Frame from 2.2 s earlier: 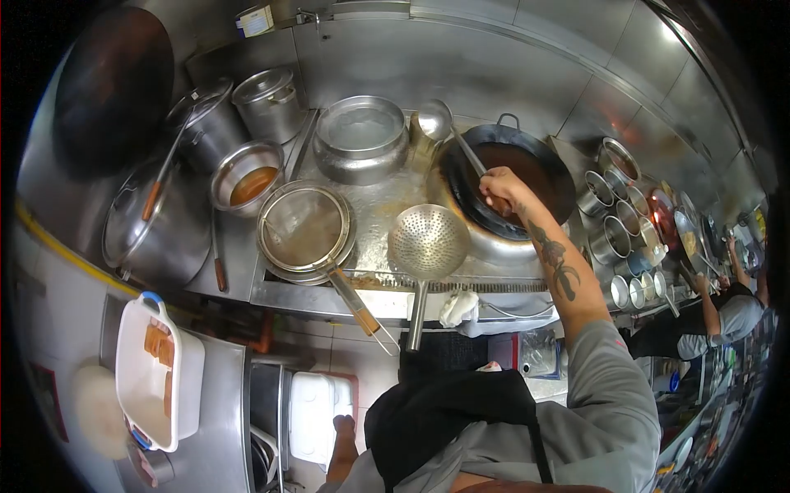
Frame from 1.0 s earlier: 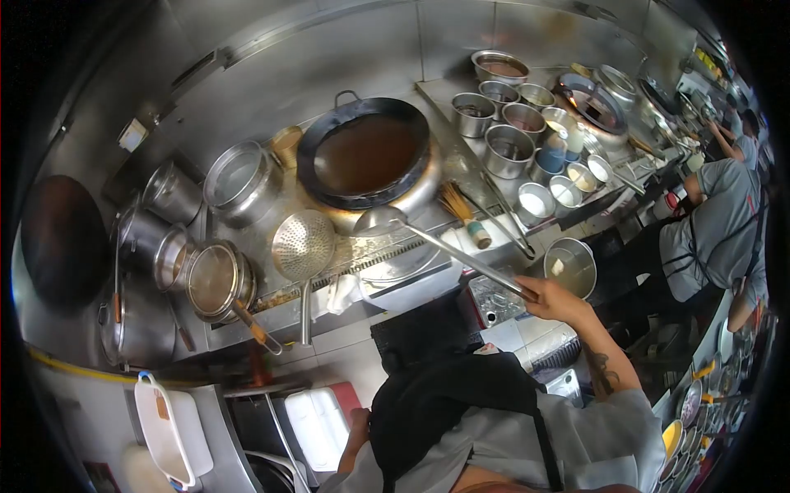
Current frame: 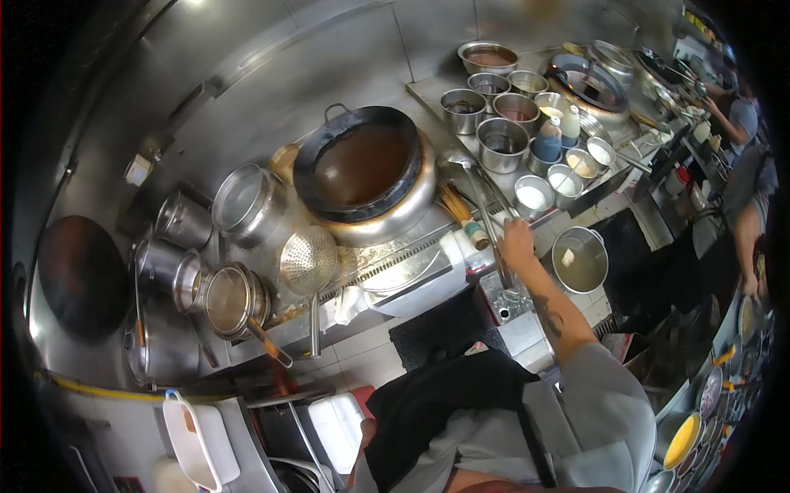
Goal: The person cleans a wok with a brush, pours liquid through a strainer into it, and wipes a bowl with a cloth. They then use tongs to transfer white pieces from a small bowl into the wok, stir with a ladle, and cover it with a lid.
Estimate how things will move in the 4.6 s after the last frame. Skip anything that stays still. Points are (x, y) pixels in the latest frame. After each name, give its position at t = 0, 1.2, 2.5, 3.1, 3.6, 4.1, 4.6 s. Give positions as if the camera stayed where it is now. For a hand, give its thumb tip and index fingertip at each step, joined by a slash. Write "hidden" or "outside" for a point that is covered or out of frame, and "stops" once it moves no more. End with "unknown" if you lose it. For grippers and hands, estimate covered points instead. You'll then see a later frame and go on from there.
long metal tongs: (499, 197) (526, 323) (587, 435) (602, 481) outside outside outside
left hand: (383, 422)/(380, 425) (402, 338)/(396, 337) (487, 268)/(481, 257) (502, 313)/(500, 305) (572, 471)/(577, 463) outside outside
right hand: (503, 239)/(509, 230) (528, 380)/(535, 364) (549, 459)/(559, 461) outside outside outside outside

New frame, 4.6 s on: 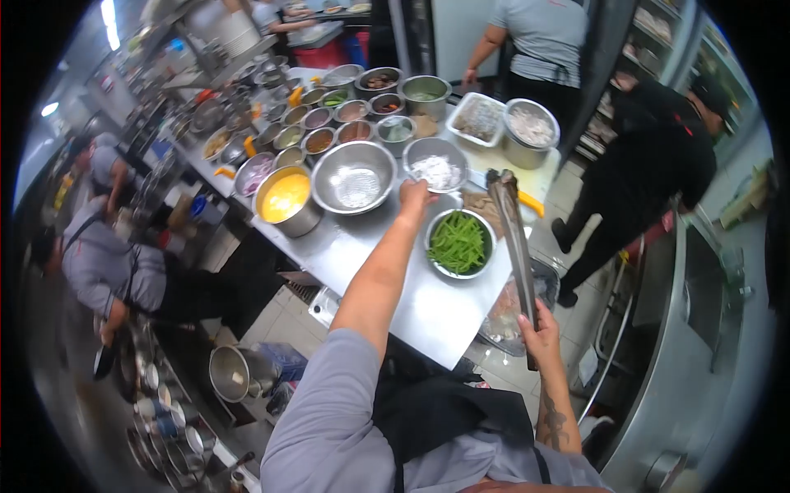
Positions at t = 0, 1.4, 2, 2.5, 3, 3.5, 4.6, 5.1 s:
long metal tongs: (518, 259) outside outside outside outside outside outside outside
small steel bowl of white floured pieces: (436, 165) outside outside outside outside outside outside outside
left hand: (426, 183)/(428, 181) outside outside outside outside outside outside outside
right hand: (519, 319)/(529, 300) (256, 491)/(236, 488) (209, 483)/(198, 485) outside outside outside outside outside

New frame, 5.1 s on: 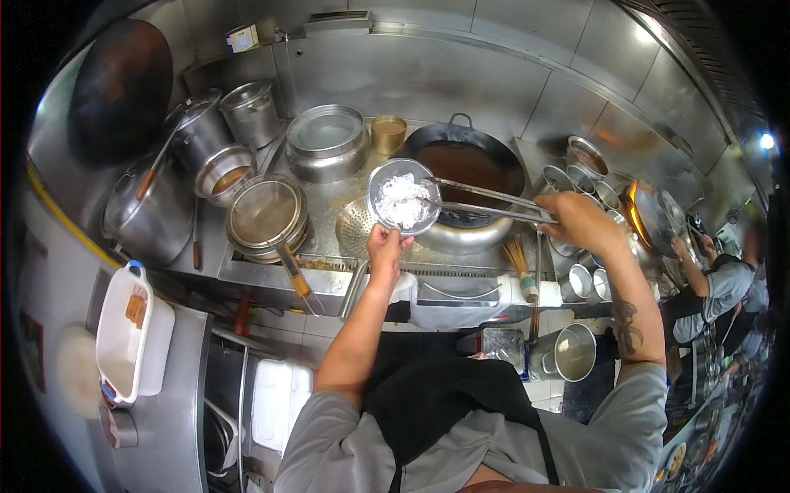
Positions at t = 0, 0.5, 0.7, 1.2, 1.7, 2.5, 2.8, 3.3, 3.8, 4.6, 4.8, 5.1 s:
long metal tongs: (494, 202) (494, 196) (510, 171) (542, 124) (536, 168) (493, 177) (464, 206) (479, 186) (483, 175) (491, 187) (504, 162) (511, 191)
small steel bowl of white floured pieces: (404, 197) (415, 199) (415, 199) (420, 199) (395, 215) (383, 196) (389, 194) (392, 201) (401, 202) (397, 201) (396, 205) (393, 209)
clump of floured strips: hidden hidden (426, 164) (447, 121) (484, 165) (482, 184) (482, 184) hidden hidden hidden hidden hidden
small clump of floured strips: hidden hidden hidden hidden hidden hidden hidden hidden hidden (410, 192) (425, 161) (463, 189)
left hand: (397, 227)/(394, 231) (404, 228)/(402, 229) (406, 225)/(404, 225) (411, 222)/(410, 221) (389, 241)/(387, 239) (377, 228)/(375, 230) (380, 226)/(377, 229) (384, 232)/(383, 232) (391, 233)/(389, 234) (388, 230)/(386, 227) (388, 232)/(387, 228) (386, 236)/(384, 234)
right hand: (548, 229)/(542, 204) (555, 220)/(546, 196) (572, 206)/(566, 182) (601, 172)/(597, 149) (573, 196)/(571, 182) (560, 210)/(553, 179) (535, 222)/(527, 202) (540, 216)/(531, 185) (548, 203)/(537, 183) (558, 208)/(546, 185) (568, 195)/(559, 172) (551, 209)/(549, 196)

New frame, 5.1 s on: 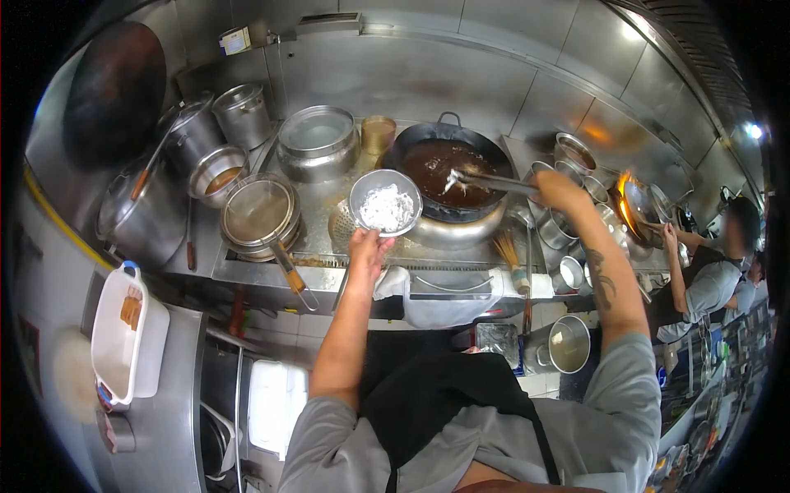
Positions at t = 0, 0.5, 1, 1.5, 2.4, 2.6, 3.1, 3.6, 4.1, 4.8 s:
long metal tongs: (500, 184) (486, 152) (462, 181) (464, 177) (469, 180) (474, 165) (504, 111) (521, 83) (534, 53) (485, 127)
small steel bowl of white floured pieces: (385, 203) (373, 192) (380, 185) (381, 189) (384, 189) (386, 189) (388, 192) (404, 184) (404, 193) (365, 207)
long clump of floured strips: hidden hidden hidden hidden hidden (394, 163) (416, 115) (432, 98) (458, 74) (437, 137)
left hand: (378, 229)/(377, 228) (369, 222)/(367, 224) (372, 218)/(371, 219) (375, 218)/(373, 216) (376, 221)/(375, 221) (378, 219)/(377, 219) (382, 217)/(381, 217) (398, 206)/(396, 204) (399, 211)/(397, 207) (360, 231)/(360, 230)
right hand: (539, 199)/(536, 187) (540, 189)/(538, 169) (524, 197)/(513, 180) (525, 196)/(515, 175) (526, 196)/(517, 176) (532, 184)/(524, 163) (563, 141)/(558, 121) (575, 119)/(572, 99) (585, 88)/(582, 71) (522, 141)/(521, 133)

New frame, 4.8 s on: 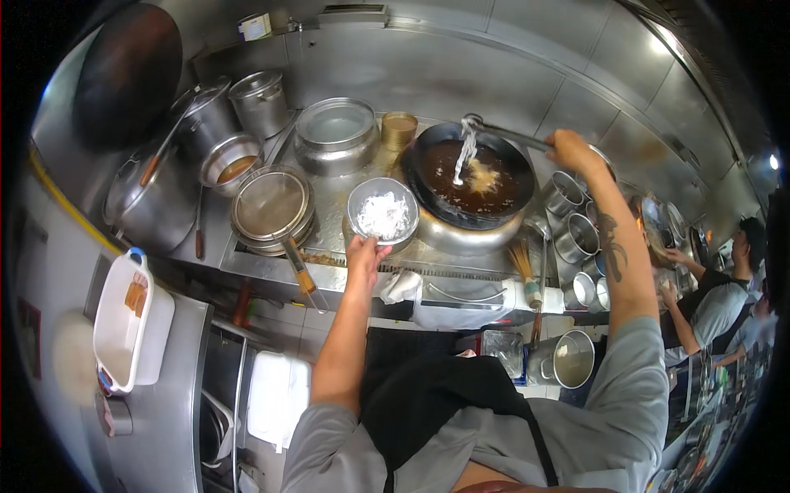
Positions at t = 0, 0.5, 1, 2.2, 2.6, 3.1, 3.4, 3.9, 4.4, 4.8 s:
long metal tongs: (513, 137) (508, 132) (477, 172) (500, 185) (530, 172) (513, 177) (492, 198) (487, 192) (555, 148) (555, 191)
small steel bowl of white floured pieces: (383, 211) (364, 217) (378, 190) (407, 194) (397, 208) (392, 208) (390, 194) (393, 194) (406, 202) (402, 207)
long clump of floured strips: (467, 148) (444, 177) (444, 177) hidden hidden hidden hidden hidden hidden hidden
small clump of floured strips: hidden hidden hidden (422, 174) (465, 154) (450, 168) (450, 168) hidden hidden hidden
clump of floured strips: hidden hidden hidden hidden hidden hidden hidden (407, 179) (469, 125) (506, 179)
left hand: (376, 236)/(376, 233) (358, 245)/(357, 247) (371, 224)/(370, 223) (395, 225)/(394, 225) (391, 233)/(390, 228) (383, 234)/(382, 235) (381, 224)/(378, 227) (384, 221)/(383, 224) (398, 227)/(395, 226) (393, 233)/(391, 231)
right hand: (551, 156)/(550, 146) (531, 155)/(537, 148) (545, 200)/(536, 167) (552, 214)/(546, 190) (572, 206)/(571, 190) (547, 211)/(552, 200) (546, 228)/(540, 206) (547, 225)/(540, 199) (602, 197)/(602, 174) (583, 221)/(587, 209)

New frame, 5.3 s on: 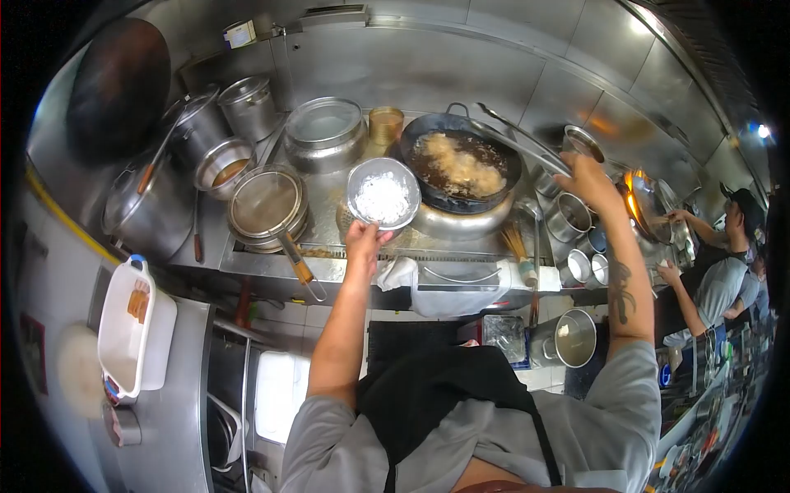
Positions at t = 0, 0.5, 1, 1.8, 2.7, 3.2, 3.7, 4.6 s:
long metal tongs: (525, 139) (461, 186) (476, 183) (510, 137) (476, 166) (475, 186) (496, 138) (463, 181)
small steel bowl of white floured pieces: (383, 194) (393, 176) (397, 182) (397, 194) (359, 199) (358, 202) (370, 196) (393, 191)
thin clump of floured strips: hidden hidden hidden (433, 133) (423, 187) (425, 185) hidden hidden
left hand: (376, 221)/(375, 221) (384, 210)/(383, 209) (387, 209)/(386, 210) (390, 218)/(388, 213) (355, 226)/(354, 224) (353, 229)/(351, 230) (364, 226)/(361, 226) (385, 217)/(385, 217)
right hand: (560, 181)/(564, 165) (527, 205)/(517, 184) (534, 209)/(527, 185) (564, 174)/(560, 151) (516, 187)/(514, 174) (518, 196)/(517, 189) (551, 177)/(548, 153) (521, 206)/(514, 186)

